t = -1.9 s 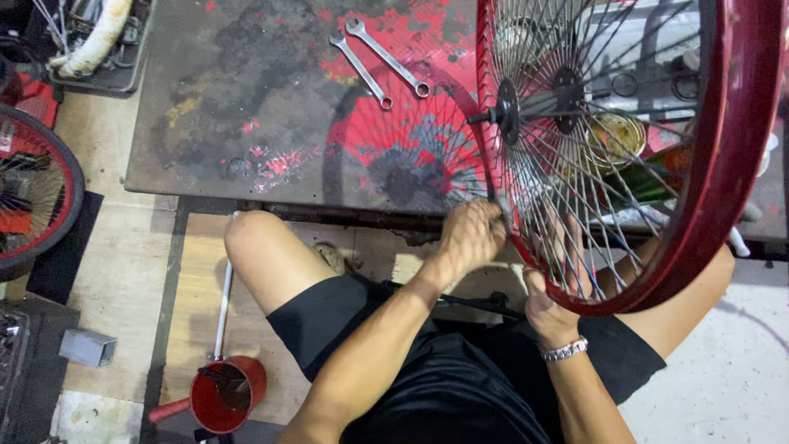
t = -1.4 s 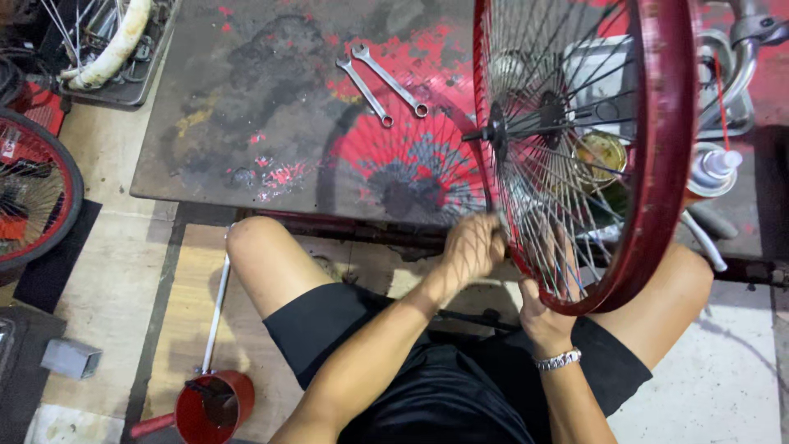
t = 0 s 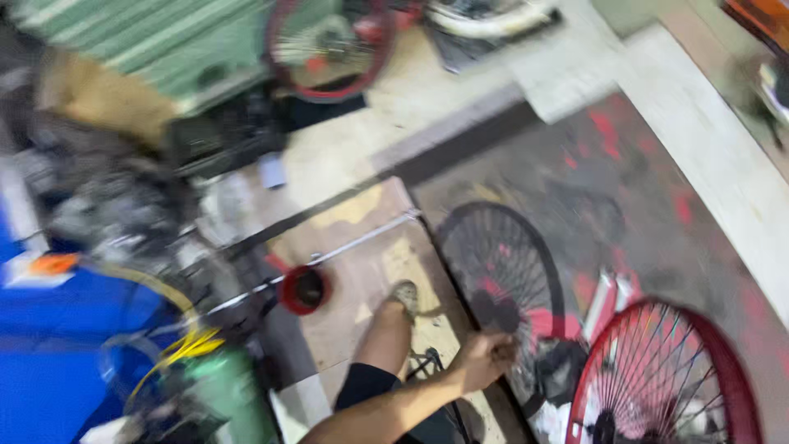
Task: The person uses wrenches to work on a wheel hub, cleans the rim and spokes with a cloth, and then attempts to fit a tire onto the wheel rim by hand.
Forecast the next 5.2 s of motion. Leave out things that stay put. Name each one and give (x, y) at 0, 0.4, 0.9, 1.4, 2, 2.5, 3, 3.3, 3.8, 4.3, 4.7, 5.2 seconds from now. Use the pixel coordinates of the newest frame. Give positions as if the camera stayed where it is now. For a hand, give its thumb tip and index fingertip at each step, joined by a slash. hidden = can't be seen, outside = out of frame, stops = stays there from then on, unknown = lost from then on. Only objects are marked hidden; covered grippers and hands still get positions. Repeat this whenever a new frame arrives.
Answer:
red spoked wheel rim: (660, 395) (519, 256) (368, 210) (280, 181) (264, 154) (264, 140) outside outside outside (616, 19) (606, 42) (606, 16)
left hand: (525, 367)/(529, 357) (460, 264)/(449, 279) (331, 243)/(330, 246) (234, 187)/(237, 190) (100, 114)/(89, 142) outside outside outside outside outside outside outside
right hand: (571, 356)/(598, 330) (488, 260)/(496, 235) (384, 212)/(389, 192) (284, 189)/(289, 178) (275, 146)/(287, 132) (280, 134)/(299, 124) outside outside outside/(619, 12) (605, 38)/(627, 52) (583, 55)/(602, 67) (601, 27)/(614, 43)

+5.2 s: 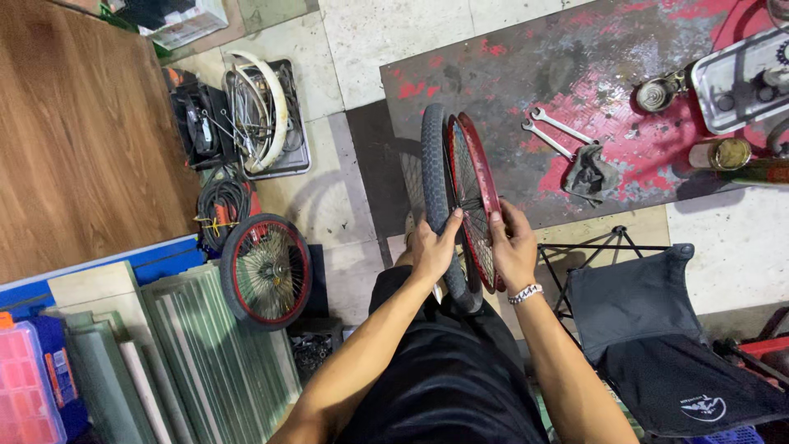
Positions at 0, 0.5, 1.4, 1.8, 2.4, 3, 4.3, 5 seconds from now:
red spoked wheel rim: (473, 203) (475, 207) (481, 223) (475, 229) (489, 228) (484, 239) (483, 232) (493, 231)
gray-black bicycle tire: (446, 207) (479, 215) (466, 212) (461, 208) (468, 226) (472, 232) (508, 241) (530, 237)
left hand: (459, 213)/(448, 209) (481, 231)/(485, 229) (419, 185)/(436, 177) (413, 193)/(438, 183) (408, 206)/(429, 194) (459, 223)/(477, 208) (450, 220)/(469, 197) (469, 214)/(480, 200)
right hand: (493, 215)/(496, 202) (489, 255)/(511, 220) (503, 248)/(516, 210) (510, 243)/(511, 211) (512, 258)/(518, 221) (494, 238)/(493, 214) (512, 245)/(520, 215) (518, 234)/(517, 211)

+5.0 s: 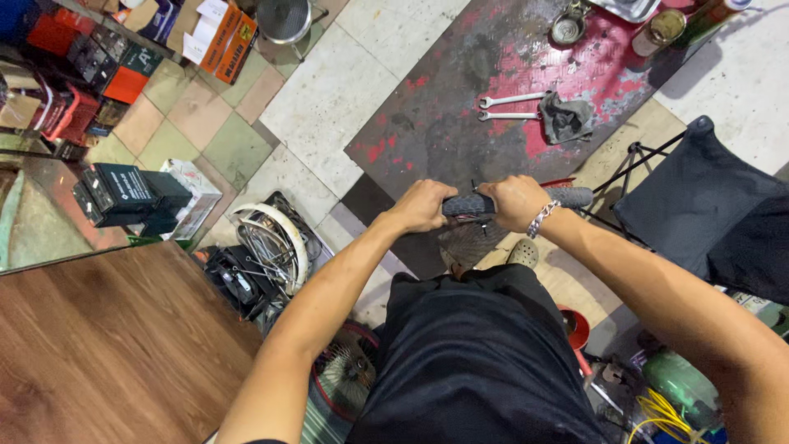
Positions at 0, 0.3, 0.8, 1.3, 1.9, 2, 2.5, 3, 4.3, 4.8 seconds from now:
red spoked wheel rim: (476, 222) (471, 224) (469, 237) (467, 233) (459, 243) (455, 242) (466, 255) (462, 251) (467, 191) (503, 197)
gray-black bicycle tire: (475, 205) (473, 204) (469, 222) (467, 218) (459, 231) (456, 230) (466, 246) (456, 237) (467, 186) (506, 197)
left hand: (446, 221)/(447, 204) (425, 213)/(436, 192) (453, 226)/(458, 212) (456, 215)/(460, 204) (432, 242)/(434, 224) (428, 235)/(431, 219) (451, 249)/(452, 240) (451, 240)/(451, 227) (423, 222)/(400, 191) (458, 285)/(455, 286)
right hand: (498, 211)/(484, 194) (503, 209)/(498, 193) (489, 230)/(480, 213) (489, 222)/(480, 198) (488, 230)/(471, 206) (492, 228)/(481, 208) (486, 241)/(481, 236) (490, 232)/(481, 215) (533, 194)/(542, 169) (562, 204)/(577, 197)

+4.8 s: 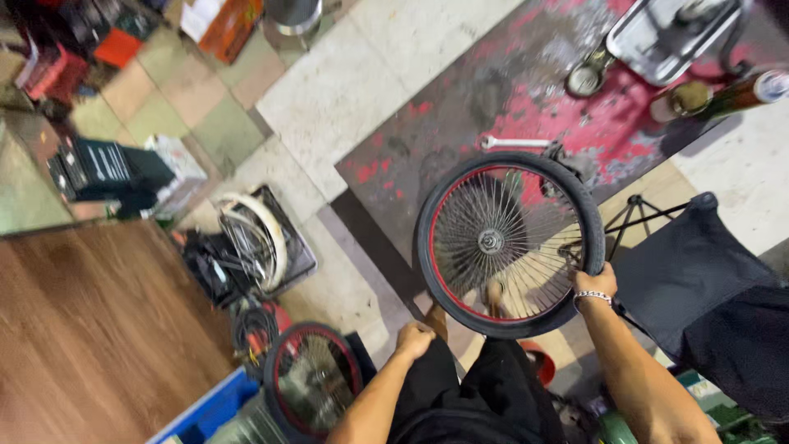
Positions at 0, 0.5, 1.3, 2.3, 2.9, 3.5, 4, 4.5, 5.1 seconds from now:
red spoked wheel rim: (505, 243) (491, 243) (489, 235) (478, 220) (460, 224) (465, 242) (444, 206) (445, 217) (448, 230)
gray-black bicycle tire: (509, 244) (492, 241) (492, 234) (480, 218) (462, 220) (468, 237) (447, 200) (450, 215) (425, 236)
left hand: (434, 334)/(431, 331) (437, 300)/(432, 300) (434, 295)/(428, 293) (406, 263)/(399, 259) (431, 277)/(428, 275) (434, 342)/(435, 339) (411, 294)/(392, 278) (472, 297)/(457, 275) (433, 249)/(418, 242)
right hand: (571, 271)/(589, 265) (556, 284)/(562, 283) (553, 283)/(561, 284) (526, 285)/(527, 290) (504, 301)/(505, 306) (507, 281)/(501, 282) (506, 285)/(503, 286) (534, 255)/(521, 256) (440, 252)/(438, 225)

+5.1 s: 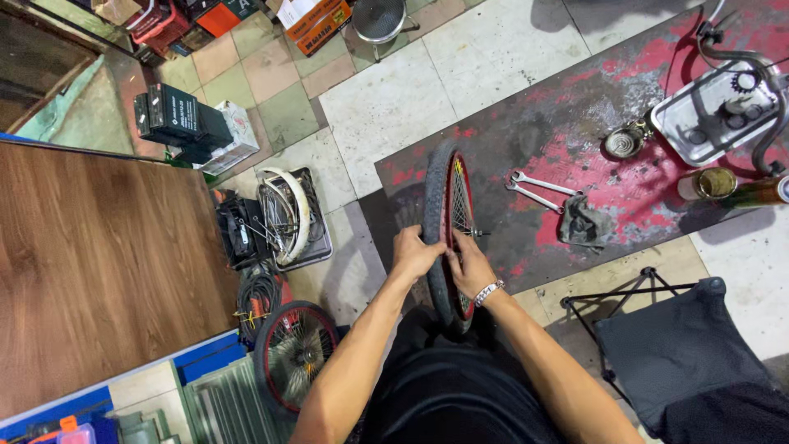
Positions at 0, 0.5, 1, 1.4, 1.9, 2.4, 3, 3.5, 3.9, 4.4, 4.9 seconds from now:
red spoked wheel rim: (460, 234) (454, 225) (456, 231) (455, 232) (445, 230) (432, 234) (480, 228) (569, 193) (549, 194) (402, 200) (304, 209)
gray-black bicycle tire: (440, 234) (438, 228) (442, 232) (438, 235) (425, 239) (424, 252) (470, 241) (438, 238) (463, 220) (456, 207) (456, 207)
left hand: (444, 245)/(433, 238) (436, 237)/(435, 232) (433, 239)/(426, 231) (438, 204)/(415, 195) (411, 208)/(394, 209) (412, 223)/(392, 220) (458, 240)/(443, 225) (380, 233)/(378, 230) (408, 235)/(394, 240) (369, 284)/(375, 288) (311, 279)/(314, 279)
right hand: (449, 251)/(453, 230) (461, 247)/(466, 230) (465, 249)/(468, 234) (463, 256)/(466, 240) (453, 248)/(454, 240) (446, 255)/(450, 246) (500, 242)/(510, 223) (592, 201)/(607, 204) (575, 217)/(584, 235) (419, 216)/(427, 216) (314, 223)/(321, 220)

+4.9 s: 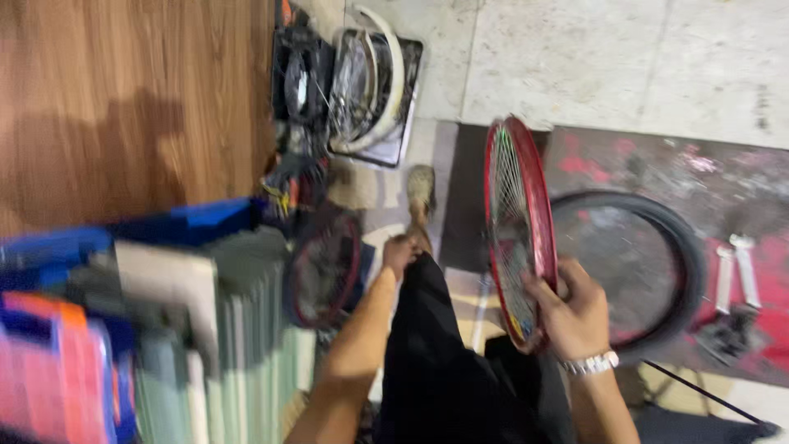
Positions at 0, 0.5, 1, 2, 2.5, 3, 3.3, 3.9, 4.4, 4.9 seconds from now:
red spoked wheel rim: (519, 234) (496, 164) (514, 200) (522, 161) (509, 185) (507, 172) (506, 178) (506, 167) stops
thin black rubber rim strip: hidden hidden hidden hidden (348, 112) (388, 164) (411, 174) (385, 137) (396, 80) (362, 125)
long white fender: (396, 80) (396, 80) (442, 91) (459, 29) stops
short rusty white fender: (371, 80) (371, 80) (412, 85) (433, 48) stops
left hand: (415, 232)/(418, 234) (420, 153)/(417, 153) (413, 136)/(409, 140) (401, 78)/(405, 82) (356, 103)/(330, 110) (377, 197)/(346, 162) (415, 192)/(396, 190) (353, 144)/(343, 132) (384, 77)/(376, 81) (322, 136)/(330, 139)
right hand: (529, 279)/(537, 274) (498, 212)/(513, 204) (517, 243)/(525, 236) (523, 203)/(536, 199) (514, 223)/(523, 220) (509, 213)/(519, 206) (510, 217)/(521, 209) (509, 209)/(520, 204) (512, 207)/(520, 203) (516, 210)/(525, 205)

